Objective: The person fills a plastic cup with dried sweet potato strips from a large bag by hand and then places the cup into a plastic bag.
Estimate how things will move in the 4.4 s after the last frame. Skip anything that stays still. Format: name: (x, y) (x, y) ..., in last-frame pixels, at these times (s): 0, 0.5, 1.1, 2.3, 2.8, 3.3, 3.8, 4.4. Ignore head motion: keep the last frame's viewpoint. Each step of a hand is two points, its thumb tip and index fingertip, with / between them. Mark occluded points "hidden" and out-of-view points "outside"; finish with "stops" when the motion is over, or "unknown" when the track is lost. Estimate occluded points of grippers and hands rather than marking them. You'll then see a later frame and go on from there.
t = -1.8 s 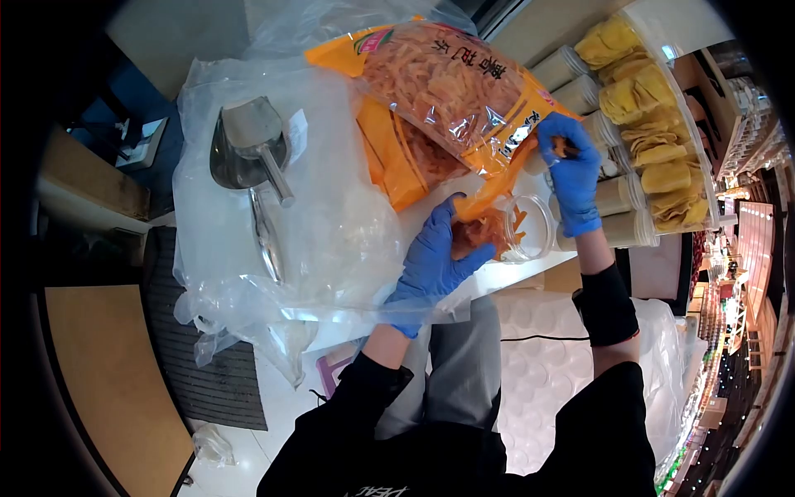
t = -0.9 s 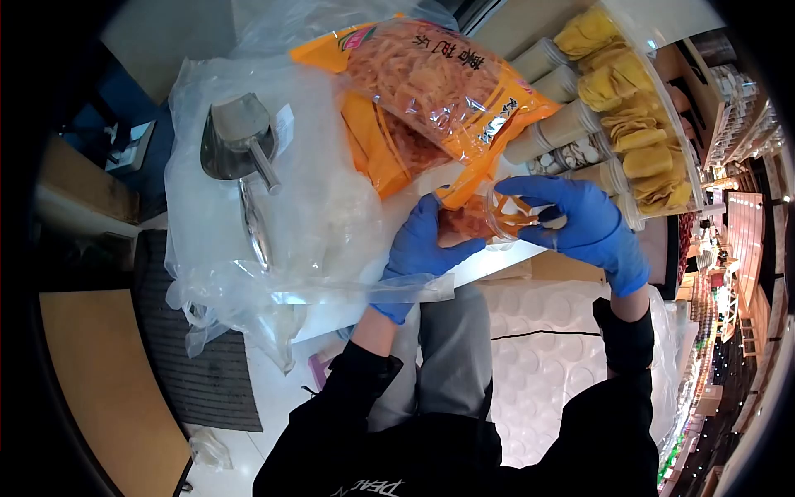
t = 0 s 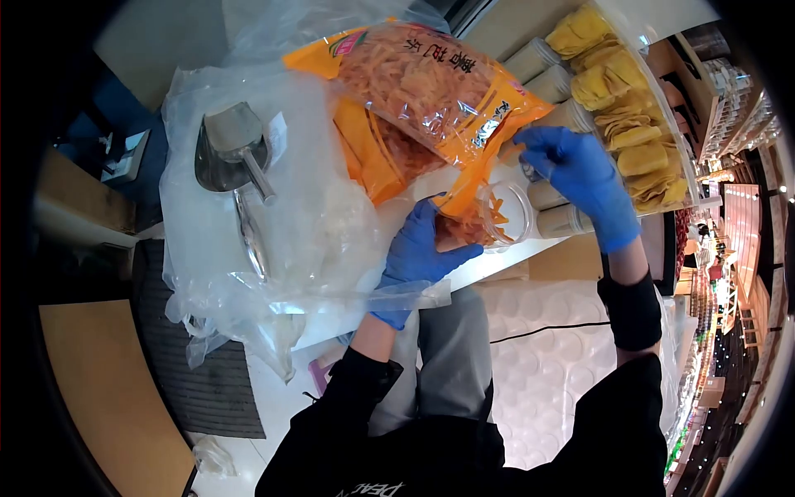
bunch of sweet potato strips: hidden hidden hidden (535, 134) (499, 220) hidden hidden hidden
left hand: (478, 251)/(450, 203) (478, 250)/(447, 203) (476, 255)/(447, 196) (452, 150)/(455, 157) (451, 151)/(455, 159) (448, 151)/(453, 159) (448, 154)/(450, 160) (447, 151)/(456, 163)
right hand: (525, 155)/(522, 144) (536, 223)/(509, 217) (498, 133)/(499, 130) (558, 133)/(554, 126) (498, 225)/(498, 220) (540, 212)/(526, 199) (540, 169)/(535, 161) (469, 112)/(450, 77)

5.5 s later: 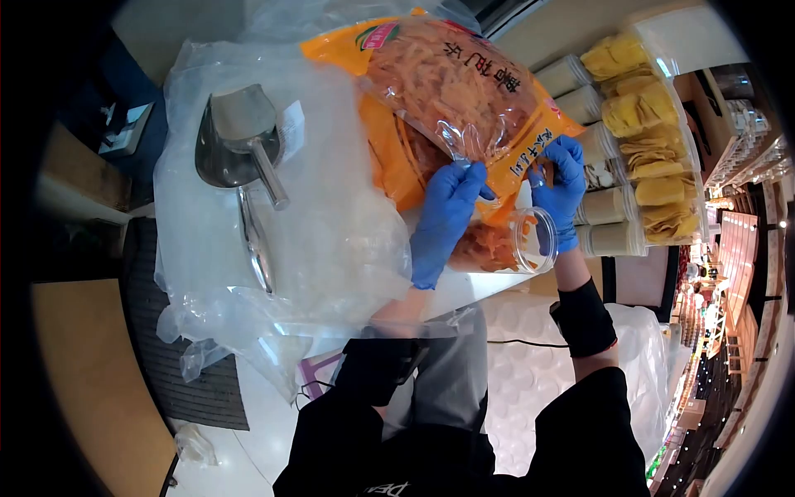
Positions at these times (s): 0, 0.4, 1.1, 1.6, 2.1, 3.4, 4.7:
large orange bag of sweet potato strips: (450, 92) (457, 95) (458, 95) (459, 95) (461, 97) (468, 105) (502, 115)
bunch of sweet potato strips: (542, 164) (586, 175) (575, 232) (545, 233) (531, 239) (546, 246) (581, 272)
left hand: (481, 168)/(489, 178) (479, 166)/(485, 176) (479, 165)/(485, 176) (480, 165)/(483, 178) (480, 164)/(483, 177) (479, 166)/(481, 171) (467, 173)/(465, 172)
right hand: (528, 165)/(535, 150) (587, 191)/(600, 169) (581, 244)/(582, 221) (561, 246)/(555, 220) (560, 249)/(548, 235) (569, 276)/(578, 249) (586, 277)/(589, 265)

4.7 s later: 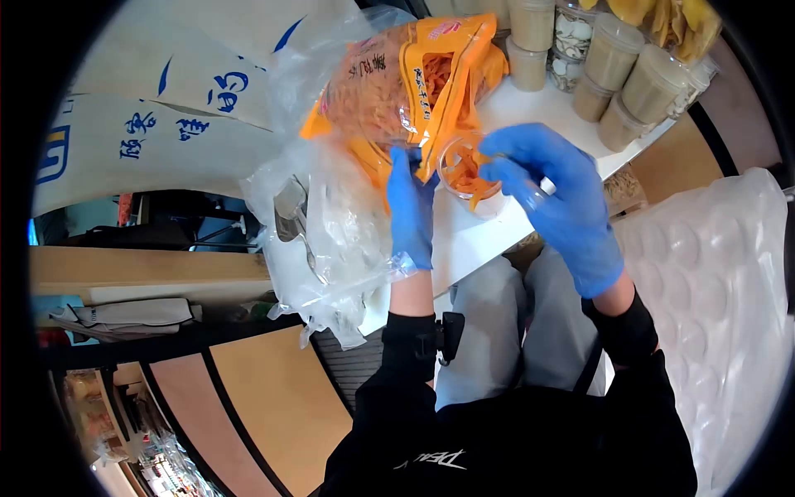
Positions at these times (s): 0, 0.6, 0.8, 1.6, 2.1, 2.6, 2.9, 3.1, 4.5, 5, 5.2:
clear plastic cup: (472, 174) (476, 173) (482, 179) (473, 193) (466, 176) (464, 185) (456, 186) (455, 187) (461, 180) stops
left hand: (400, 148)/(417, 142) (479, 174)/(436, 131) (459, 156)/(440, 135) (463, 194)/(455, 183) (484, 207)/(436, 169) (500, 210)/(426, 155) (498, 208)/(427, 154) (501, 207)/(428, 150) (434, 180)/(405, 148) (426, 178)/(404, 148) (384, 165)/(387, 152)
right hand: (495, 170)/(487, 156) (493, 172)/(487, 131) (495, 170)/(485, 146) (482, 227)/(489, 157) (495, 140)/(493, 128) (512, 154)/(499, 139) (466, 185)/(464, 181) (464, 184)/(458, 181) (424, 95)/(413, 77) (435, 108)/(413, 101) (434, 115)/(417, 104)

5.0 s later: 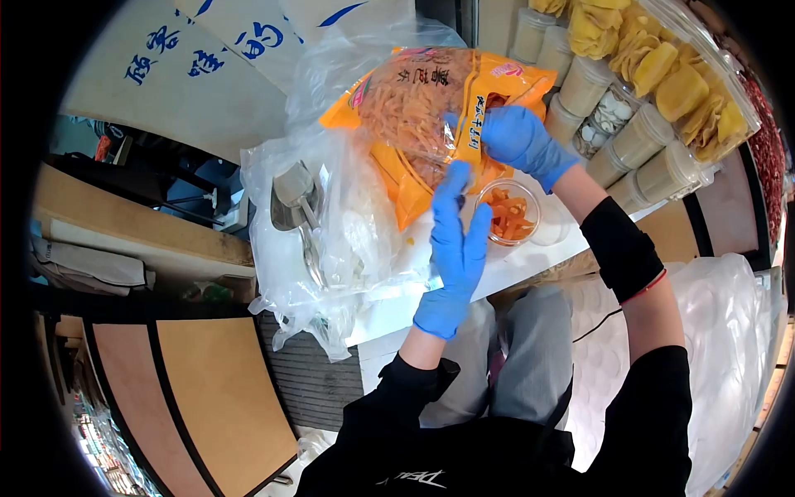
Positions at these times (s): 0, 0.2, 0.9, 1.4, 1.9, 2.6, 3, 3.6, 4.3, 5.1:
bunch of sweet potato strips: hidden hidden hidden hidden hidden (514, 120) (519, 118) (543, 151) (534, 196) (506, 216)
left hand: (477, 206)/(459, 170) (431, 180)/(428, 167) (454, 167)/(464, 170) (469, 168)/(479, 177) (468, 165)/(481, 177) (469, 168)/(478, 178) (463, 165)/(478, 175) (464, 166)/(476, 175) (466, 171)/(477, 175) (534, 248)/(492, 179)
right hand: (482, 140)/(463, 126) (481, 146)/(468, 130) (496, 117)/(502, 105) (516, 111)/(515, 101) (517, 103)/(518, 100) (500, 127)/(508, 116) (521, 125)/(525, 117) (544, 161)/(544, 149) (541, 194)/(534, 181) (511, 216)/(493, 193)

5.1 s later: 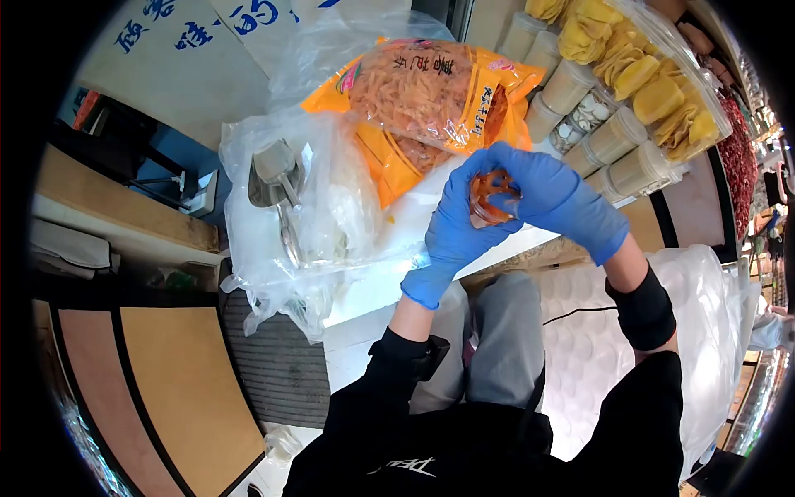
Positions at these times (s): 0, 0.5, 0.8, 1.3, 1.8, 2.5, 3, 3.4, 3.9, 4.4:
clear plastic cup: (492, 201) (466, 234) (475, 221) (475, 222) (475, 222) (481, 227) (489, 235) (489, 235) (478, 221) (476, 220)
bunch of sweet potato strips: (497, 191) (470, 224) (479, 218) (467, 216) (478, 228) (486, 235) (516, 235) hidden hidden hidden
left hand: (518, 227)/(481, 159) (497, 244)/(453, 191) (478, 229)/(470, 193) (455, 225)/(468, 196) (452, 227)/(449, 187) (473, 220)/(482, 208) (504, 238)/(523, 222) (474, 222)/(480, 205) (493, 225)/(490, 225) (484, 232)/(481, 197)
right hand: (501, 193)/(484, 171) (484, 237)/(468, 198) (514, 217)/(500, 186) (505, 229)/(487, 208) (507, 234)/(502, 212) (536, 256)/(535, 232) (573, 253)/(571, 242) (567, 254)/(565, 241) (572, 173)/(580, 152) (491, 109)/(485, 93)

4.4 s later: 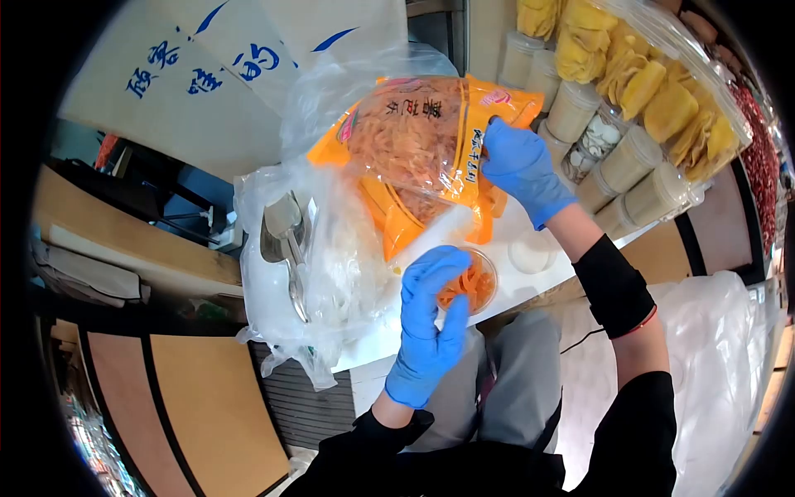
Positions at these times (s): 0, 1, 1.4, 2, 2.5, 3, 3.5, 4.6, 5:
clear plastic cup: (466, 281) (487, 251) (487, 251) (487, 251) (479, 254) (482, 248) (484, 242) (493, 250) (496, 253)
clear round plastic lid: (532, 251) (532, 251) (532, 251) (532, 251) hidden hidden hidden (537, 262) (597, 252)
bunch of sweet potato strips: hidden (506, 140) (527, 159) (531, 217) (477, 239) (481, 234) (486, 228) hidden hidden
left hand: (468, 298)/(462, 263) (463, 212)/(465, 201) (438, 226)/(443, 210) (461, 256)/(435, 215) (477, 257)/(460, 221) (486, 242)/(486, 219) (477, 229)/(477, 211) (498, 244)/(507, 234) (502, 243)/(507, 216)
right hand: (487, 150)/(479, 132) (508, 131)/(504, 124) (545, 144)/(534, 136) (546, 187)/(532, 183) (488, 255)/(481, 239) (492, 279)/(485, 251) (504, 256)/(502, 239) (527, 276)/(549, 228) (627, 267)/(600, 228)

